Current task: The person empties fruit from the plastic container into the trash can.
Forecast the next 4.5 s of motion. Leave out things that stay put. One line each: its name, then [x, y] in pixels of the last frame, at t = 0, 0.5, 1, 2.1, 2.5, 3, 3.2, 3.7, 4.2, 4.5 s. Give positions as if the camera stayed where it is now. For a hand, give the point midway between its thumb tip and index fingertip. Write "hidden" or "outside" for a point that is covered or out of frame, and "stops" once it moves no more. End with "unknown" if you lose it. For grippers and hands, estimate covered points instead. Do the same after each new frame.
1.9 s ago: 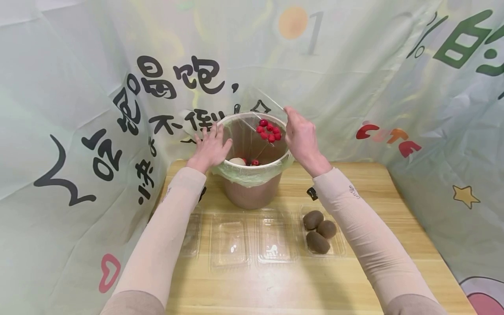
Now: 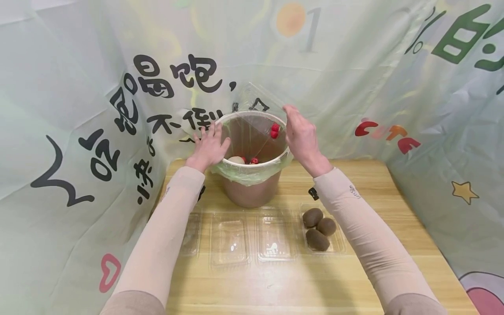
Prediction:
clear plastic container: [265, 112] [271, 106] [286, 107] [315, 119] [315, 136] [315, 150] [316, 154] [316, 162] [314, 170] [313, 172]
bunch of small red fruits: [274, 131] [250, 161] stops
right hand: [291, 110] [299, 108] [312, 109] [339, 135] [338, 145] [339, 158] [338, 161] [339, 168] [339, 176] [338, 179]

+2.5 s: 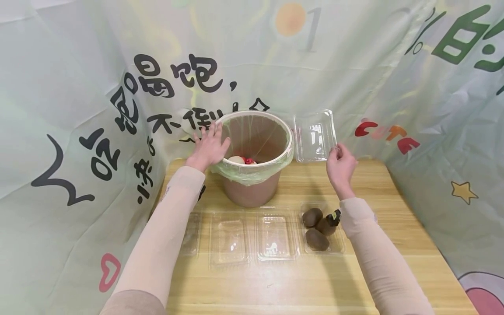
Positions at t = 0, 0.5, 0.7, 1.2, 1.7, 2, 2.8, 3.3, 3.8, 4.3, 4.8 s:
clear plastic container: [315, 136] [316, 150] [316, 154] [316, 162] [314, 170] [313, 172] [311, 178] [312, 181] stops
right hand: [338, 145] [338, 158] [338, 161] [339, 169] [339, 176] [338, 179] [338, 182] [337, 184] [336, 186] [337, 189] [341, 192]

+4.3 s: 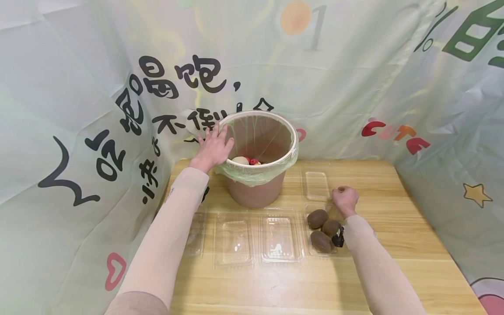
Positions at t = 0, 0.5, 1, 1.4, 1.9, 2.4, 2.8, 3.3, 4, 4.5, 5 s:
clear plastic container: [325, 231] [325, 231] [325, 231] [325, 231] [323, 230] [324, 230] [329, 223] [329, 199] [330, 170] [324, 152] [317, 142]
three brown kiwis: [322, 230] [322, 230] [322, 230] [322, 230] [321, 230] [323, 229] [327, 222] [327, 198] [328, 169] [323, 152] [315, 141]
right hand: [343, 190] [347, 193] [354, 205] [346, 219] [343, 222] [344, 223] [350, 216] [353, 191] [353, 161] [348, 144] [341, 133]

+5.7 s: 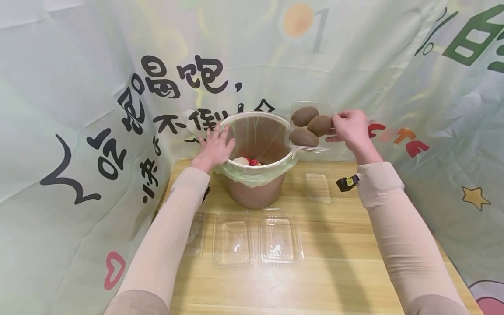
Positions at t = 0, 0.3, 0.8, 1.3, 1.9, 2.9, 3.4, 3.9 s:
clear plastic container: [311, 126] [299, 124] [284, 126] [281, 126] [276, 123] [273, 119] [271, 118] [272, 112]
three brown kiwis: [310, 126] [297, 123] [285, 124] [282, 124] [277, 119] [275, 123] [275, 122] hidden
right hand: [335, 119] [323, 113] [312, 110] [302, 104] [295, 98] [291, 98] [288, 97] [290, 93]

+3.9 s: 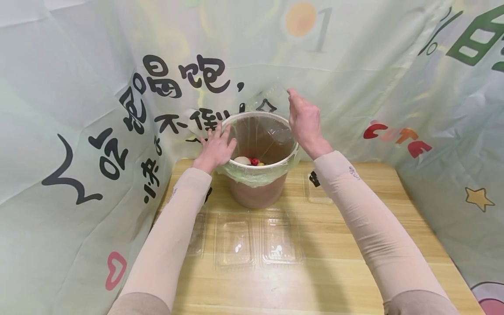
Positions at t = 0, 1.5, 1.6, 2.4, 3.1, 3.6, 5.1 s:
clear plastic container: [274, 112] [310, 106] [313, 108] [328, 131] [326, 165] [324, 184] [324, 228]
right hand: [293, 93] [338, 102] [340, 103] [355, 123] [350, 157] [348, 177] [347, 213]

